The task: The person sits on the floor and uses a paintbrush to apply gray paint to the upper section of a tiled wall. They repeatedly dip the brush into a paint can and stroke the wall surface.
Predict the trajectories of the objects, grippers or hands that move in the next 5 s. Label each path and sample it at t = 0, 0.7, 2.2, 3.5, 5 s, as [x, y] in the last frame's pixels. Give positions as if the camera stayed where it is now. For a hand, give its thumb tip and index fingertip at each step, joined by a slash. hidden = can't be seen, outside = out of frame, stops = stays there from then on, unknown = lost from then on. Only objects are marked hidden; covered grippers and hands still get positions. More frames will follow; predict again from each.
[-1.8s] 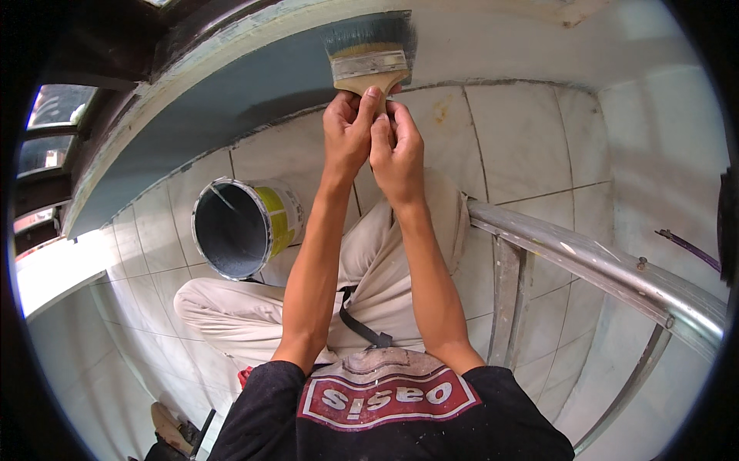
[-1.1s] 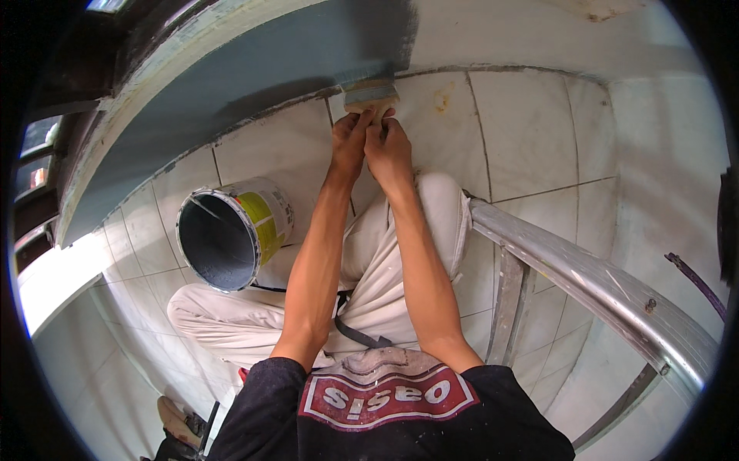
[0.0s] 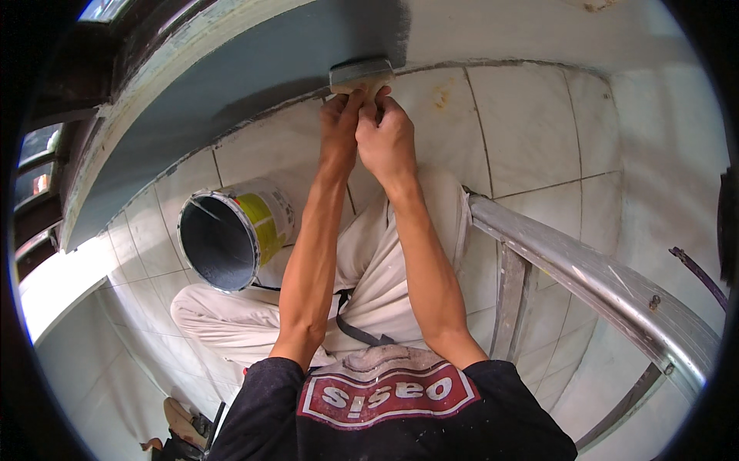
wide wooden-handled paintbrush: [363, 78] [350, 52] [234, 234] [228, 231] [230, 204]
white and green paint bucket: [234, 235] [234, 235] [240, 222] stops
left hand: [359, 87]/[374, 97] [359, 89]/[376, 87] [351, 193]/[345, 182] [358, 193]/[350, 174] [359, 198]/[351, 181]
right hand: [368, 101]/[366, 110] [368, 131]/[363, 115] [226, 227]/[239, 219] [207, 225]/[225, 216] [176, 200]/[213, 186]

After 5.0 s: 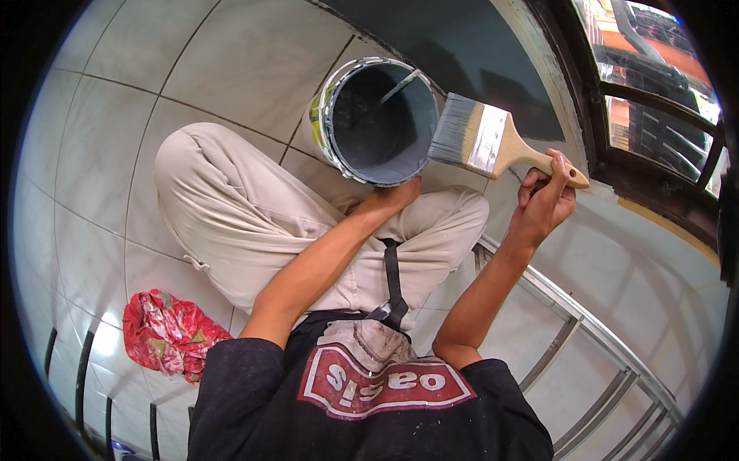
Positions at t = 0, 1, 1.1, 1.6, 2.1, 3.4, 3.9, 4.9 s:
wide wooden-handled paintbrush: [497, 142] [466, 136] [464, 141] [473, 150] [465, 165] [489, 157] [489, 154] [542, 167]
left hand: [422, 180]/[414, 164] [421, 177]/[412, 163] [421, 178]/[412, 163] [418, 180]/[408, 160] [468, 209]/[464, 195] [489, 160]/[482, 166] [488, 157]/[481, 162] [539, 177]/[531, 176]
right hand: [564, 154]/[545, 153] [529, 140]/[501, 148] [526, 140]/[499, 149] [533, 147]/[507, 157] [507, 201]/[484, 185] [490, 177]/[485, 173] [491, 173]/[485, 170] [531, 198]/[527, 189]

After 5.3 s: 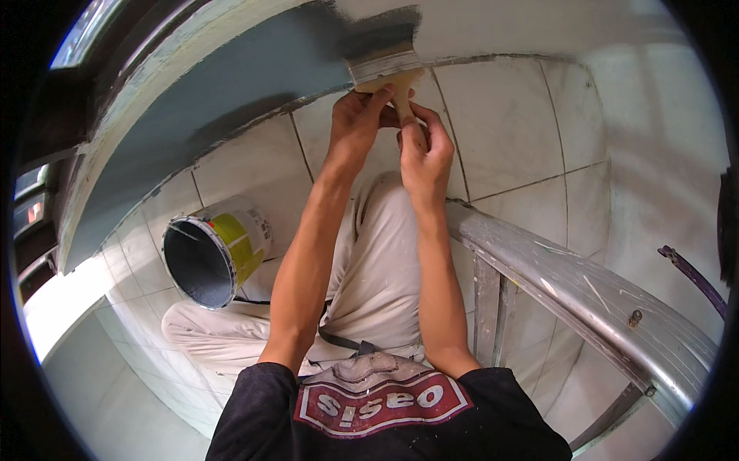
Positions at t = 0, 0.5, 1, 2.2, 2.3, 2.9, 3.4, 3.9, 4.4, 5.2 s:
wide wooden-handled paintbrush: [387, 69] [387, 86] [388, 97] [403, 63] [393, 63] [383, 88] [376, 83] [379, 39] [401, 57] [381, 52]
left hand: [390, 86]/[402, 91] [386, 97]/[392, 106] [387, 106]/[393, 117] [407, 91]/[412, 91] [398, 89]/[404, 90] [381, 98]/[388, 105] [372, 92]/[380, 99] [375, 51]/[385, 62] [406, 87]/[412, 83] [384, 72]/[391, 71]
right hand: [409, 121]/[407, 111] [404, 120]/[403, 117] [405, 124]/[407, 121] [427, 134]/[422, 115] [416, 128]/[413, 113] [397, 119]/[398, 116] [389, 109]/[394, 108] [400, 90]/[395, 82] [428, 139]/[424, 123] [399, 108]/[399, 102]

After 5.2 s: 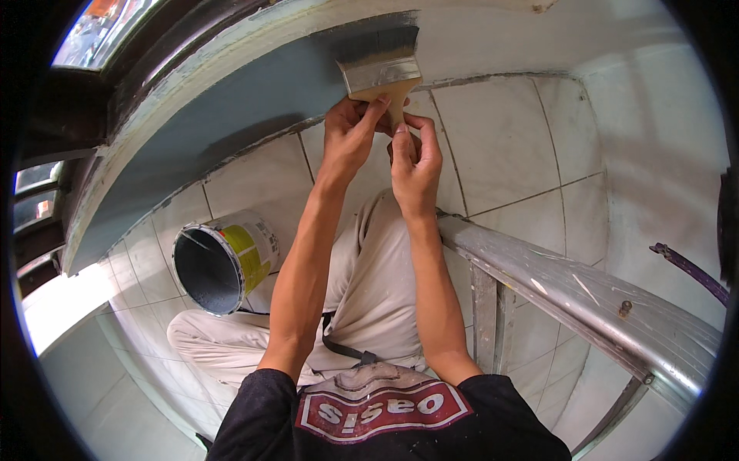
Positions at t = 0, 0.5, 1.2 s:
wide wooden-handled paintbrush: [382, 77] [386, 116] [370, 59]
left hand: [384, 95]/[392, 94] [383, 126]/[391, 133] [366, 81]/[374, 86]
right hand: [399, 128]/[399, 123] [400, 144]/[400, 148] [388, 128]/[387, 117]

